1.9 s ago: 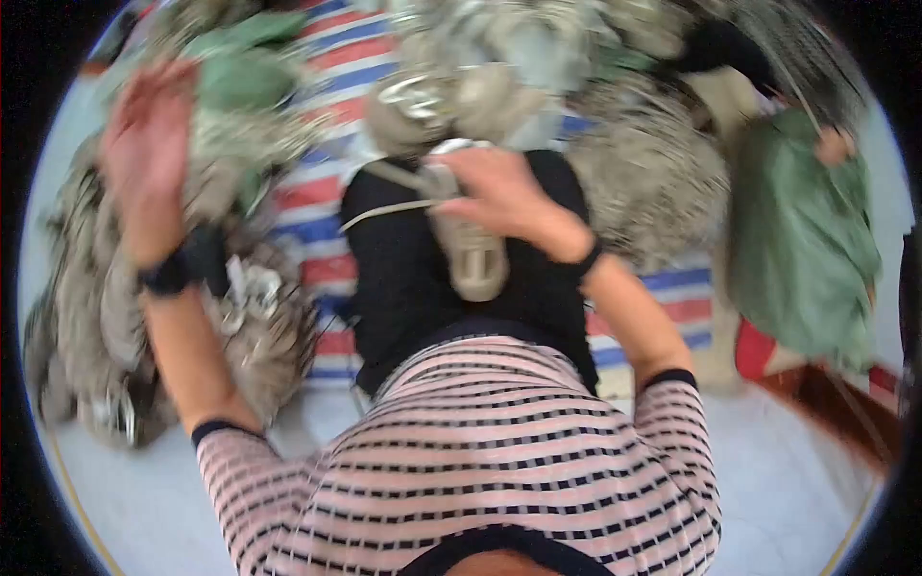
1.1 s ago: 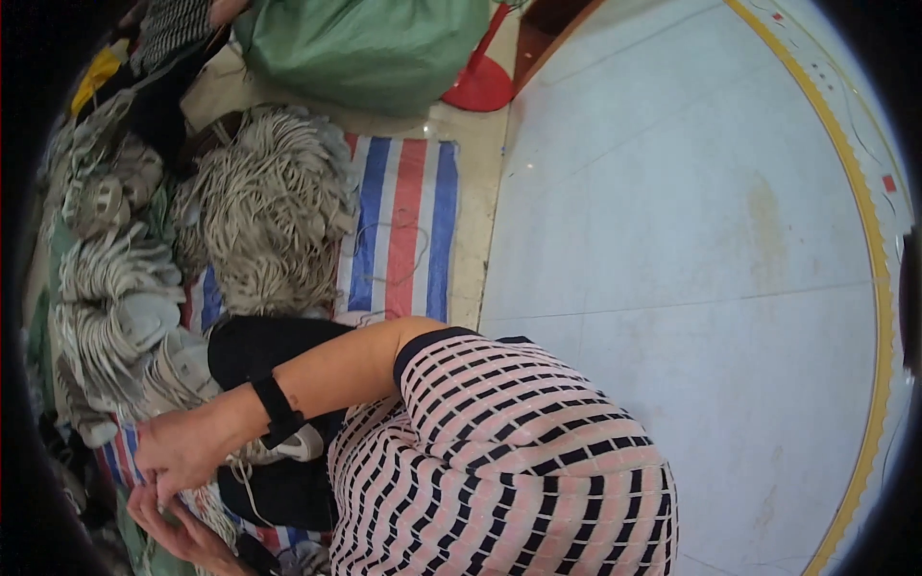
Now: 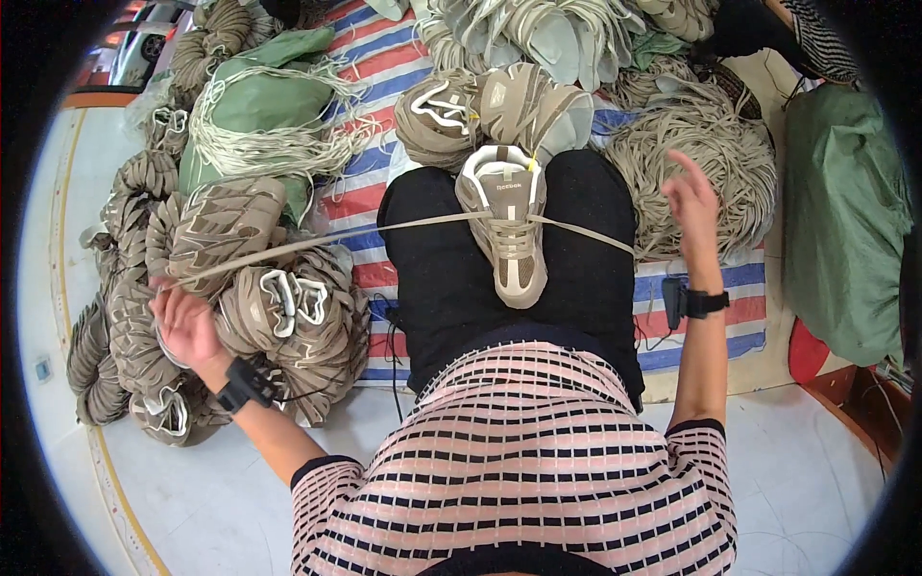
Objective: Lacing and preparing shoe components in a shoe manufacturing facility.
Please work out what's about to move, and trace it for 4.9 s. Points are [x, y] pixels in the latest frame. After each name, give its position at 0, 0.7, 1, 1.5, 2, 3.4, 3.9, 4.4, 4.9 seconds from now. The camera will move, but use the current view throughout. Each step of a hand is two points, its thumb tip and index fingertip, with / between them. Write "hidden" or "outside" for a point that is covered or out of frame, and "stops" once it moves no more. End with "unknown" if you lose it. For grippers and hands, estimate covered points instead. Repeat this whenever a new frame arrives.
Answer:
beige shoelace: [468, 217] [463, 221] [510, 229] [508, 223] [507, 220] [504, 220] [520, 230] [513, 225] [513, 225]
left hand: [151, 305]/[154, 303] [392, 206]/[400, 193] [485, 210]/[495, 204] [481, 199]/[483, 195] [484, 202]/[480, 197] [487, 208]/[482, 205] [499, 212]/[495, 207] stops
right hand: [677, 179]/[668, 158] [517, 192]/[520, 162] [521, 195]/[518, 164] [514, 185]/[513, 167] [499, 179]/[503, 164] [497, 183]/[483, 173] [517, 193]/[505, 181] [508, 184]/[495, 174] [509, 182]/[494, 172]

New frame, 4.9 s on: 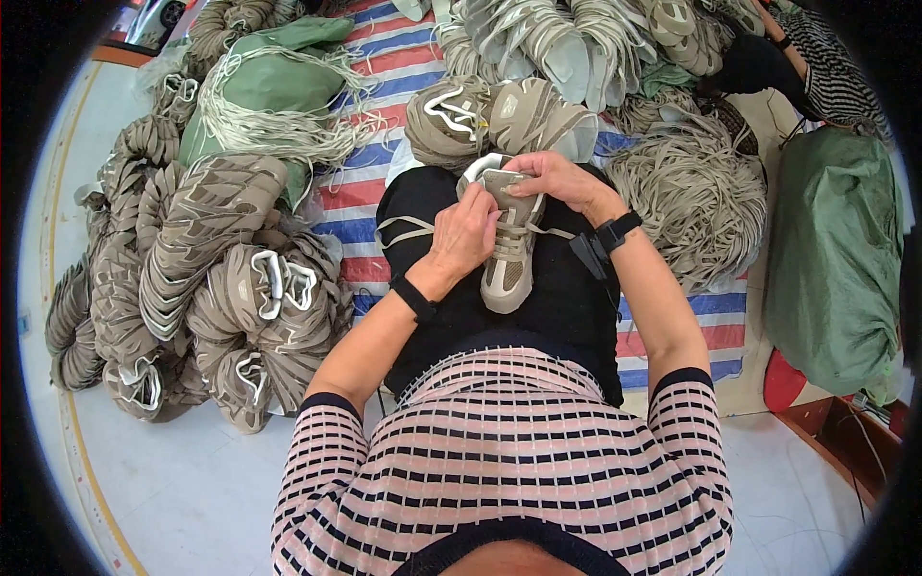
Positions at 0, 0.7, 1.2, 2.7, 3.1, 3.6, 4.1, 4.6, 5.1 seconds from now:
left hand: [496, 214]/[491, 210] [499, 215]/[497, 208] [498, 217]/[499, 209] [510, 223]/[509, 219] [489, 216]/[493, 207] [503, 222]/[503, 219] [503, 202]/[499, 199] [503, 222]/[499, 221] [502, 210]/[505, 165]
right hand: [511, 191]/[497, 181] [511, 193]/[499, 182] [520, 201]/[507, 189] [525, 202]/[509, 186] [521, 193]/[503, 173] [521, 203]/[507, 186] [518, 189]/[505, 173] [515, 211]/[505, 195] [524, 185]/[519, 161]

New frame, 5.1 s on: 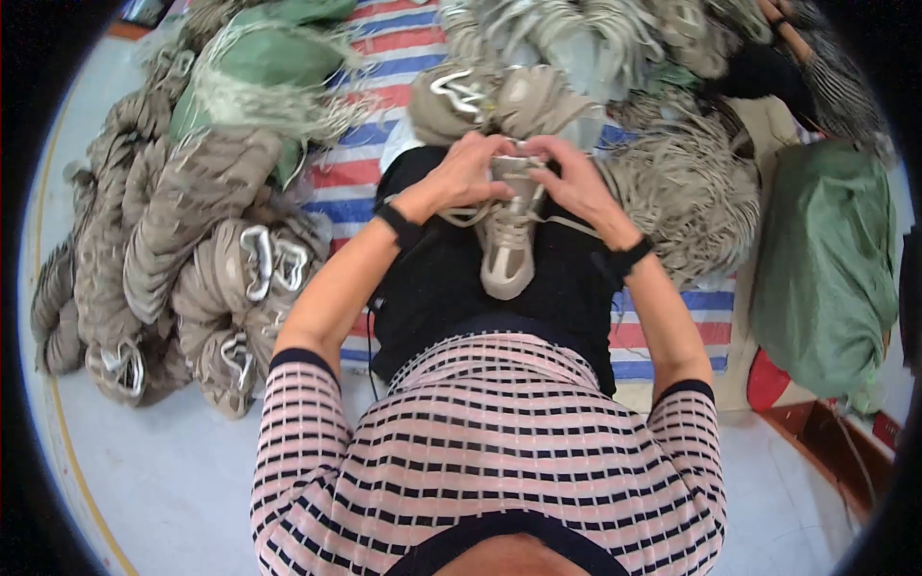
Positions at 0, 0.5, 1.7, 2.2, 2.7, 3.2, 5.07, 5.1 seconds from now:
beige shoelace: [506, 220] [513, 224] [562, 206] [562, 220] [522, 223] [520, 221] [538, 217] [539, 217]
left hand: [509, 196]/[514, 151] [524, 203]/[532, 170] [532, 188]/[531, 174] [533, 186]/[527, 164] [510, 206]/[511, 191] [509, 205]/[510, 195] [520, 190]/[525, 167] [520, 190]/[525, 167]
right hand: [533, 173]/[531, 148] [548, 207]/[550, 200] [774, 249]/[772, 225] [718, 238]/[714, 232] [547, 205]/[547, 192] [543, 205]/[545, 199] [560, 218]/[566, 199] [558, 220]/[565, 203]

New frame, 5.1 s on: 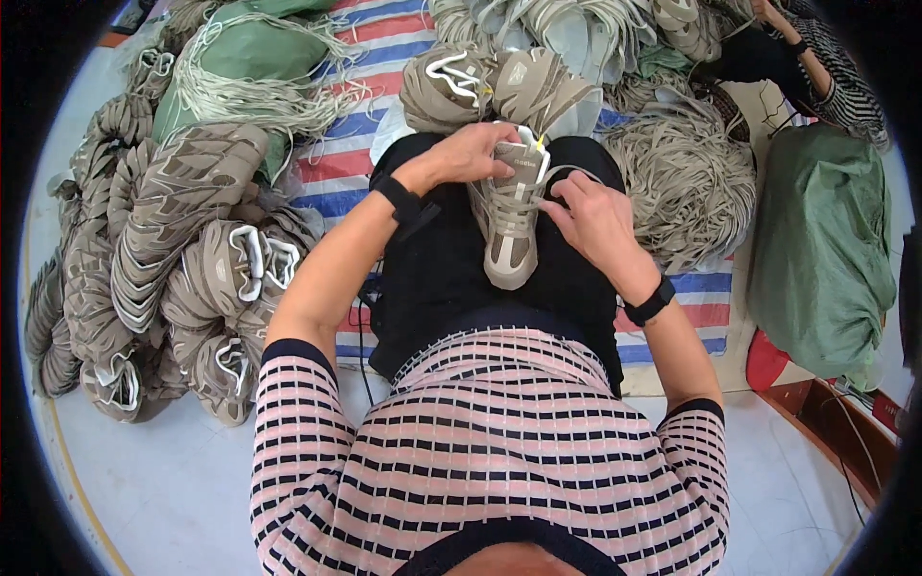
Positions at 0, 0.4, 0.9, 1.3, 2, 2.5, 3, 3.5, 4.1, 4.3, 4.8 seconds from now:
beige shoelace: [532, 202] [529, 196] [539, 186] [561, 194] [584, 189] [548, 207] [502, 204] [516, 208] [508, 211] stops
left hand: [511, 175]/[515, 151] [514, 172]/[518, 148] [512, 170]/[519, 146] [519, 169]/[539, 149] [530, 188]/[531, 169] [488, 247]/[476, 250] [364, 395]/[365, 378] [512, 201]/[500, 192] [516, 163]/[508, 148] stops
right hand: [553, 204]/[559, 187] [555, 170]/[564, 171] [570, 176]/[579, 180] [613, 207]/[612, 220] [664, 211]/[656, 213] [714, 280]/[703, 278] [603, 168]/[603, 155] [540, 169]/[532, 144] [533, 177]/[535, 180] [538, 181]/[539, 182] [543, 180]/[544, 184]

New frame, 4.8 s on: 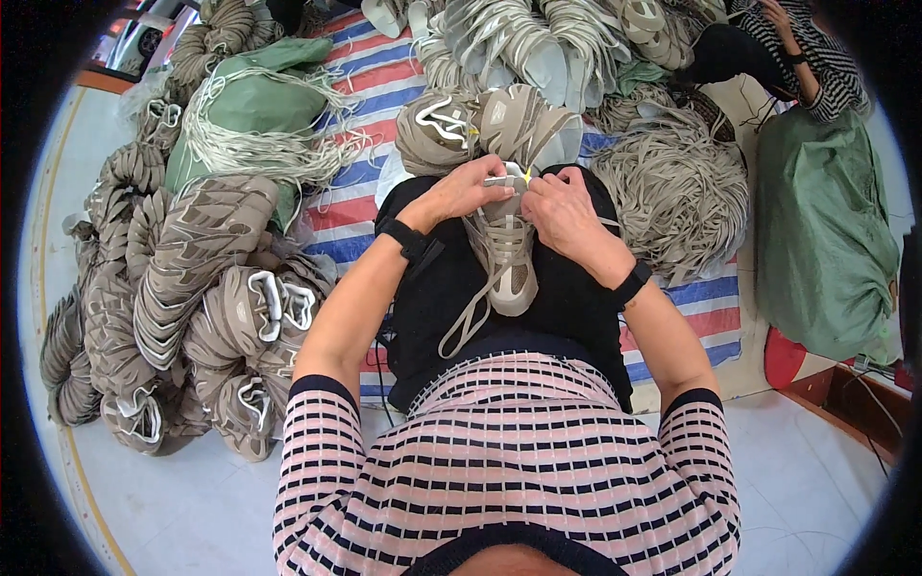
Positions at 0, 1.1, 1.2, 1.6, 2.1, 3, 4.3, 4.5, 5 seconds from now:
beige shoelace: [504, 243] [516, 247] [517, 247] [516, 243] [507, 234] [471, 314] stops
left hand: [509, 192]/[501, 184] [513, 240]/[505, 235] [512, 247]/[504, 241] [517, 251]/[509, 246] [511, 268]/[504, 261] [499, 249]/[507, 238] [498, 249]/[510, 236] [496, 250]/[510, 236] [495, 265]/[508, 247]
right hand: [535, 211]/[536, 214] [531, 213]/[532, 214] [530, 214]/[532, 217] [520, 220]/[520, 215] [518, 197]/[519, 170] [537, 279]/[519, 261] [556, 275]/[521, 252] [548, 272]/[510, 249] [531, 265]/[503, 240]

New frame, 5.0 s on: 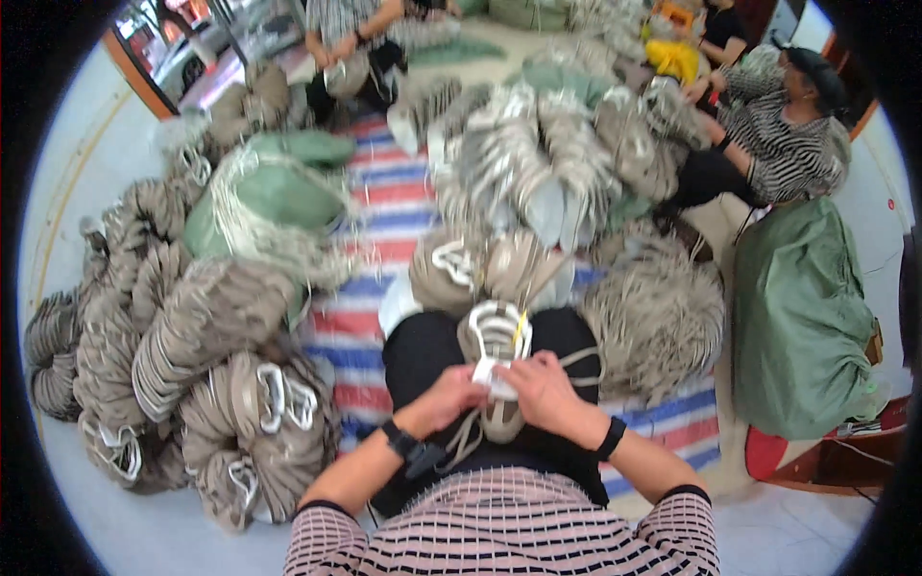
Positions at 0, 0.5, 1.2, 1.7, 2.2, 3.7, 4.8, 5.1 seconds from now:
beige shoelace: [467, 431] [467, 431] [467, 431] [467, 431] [500, 365] [467, 339] [451, 343] [468, 351]
left hand: [489, 390]/[501, 374] [488, 379]/[500, 366] [487, 380]/[500, 367] [494, 351]/[512, 360] [487, 353]/[490, 345] [366, 315]/[370, 301] [205, 295]/[204, 306] [261, 290]/[259, 282]
right hand: [521, 392]/[498, 369] [514, 386]/[492, 364] [521, 396]/[504, 379] [524, 316]/[522, 306] [513, 324]/[511, 317] [510, 334]/[503, 330] [522, 370]/[511, 360] [525, 412]/[529, 405]

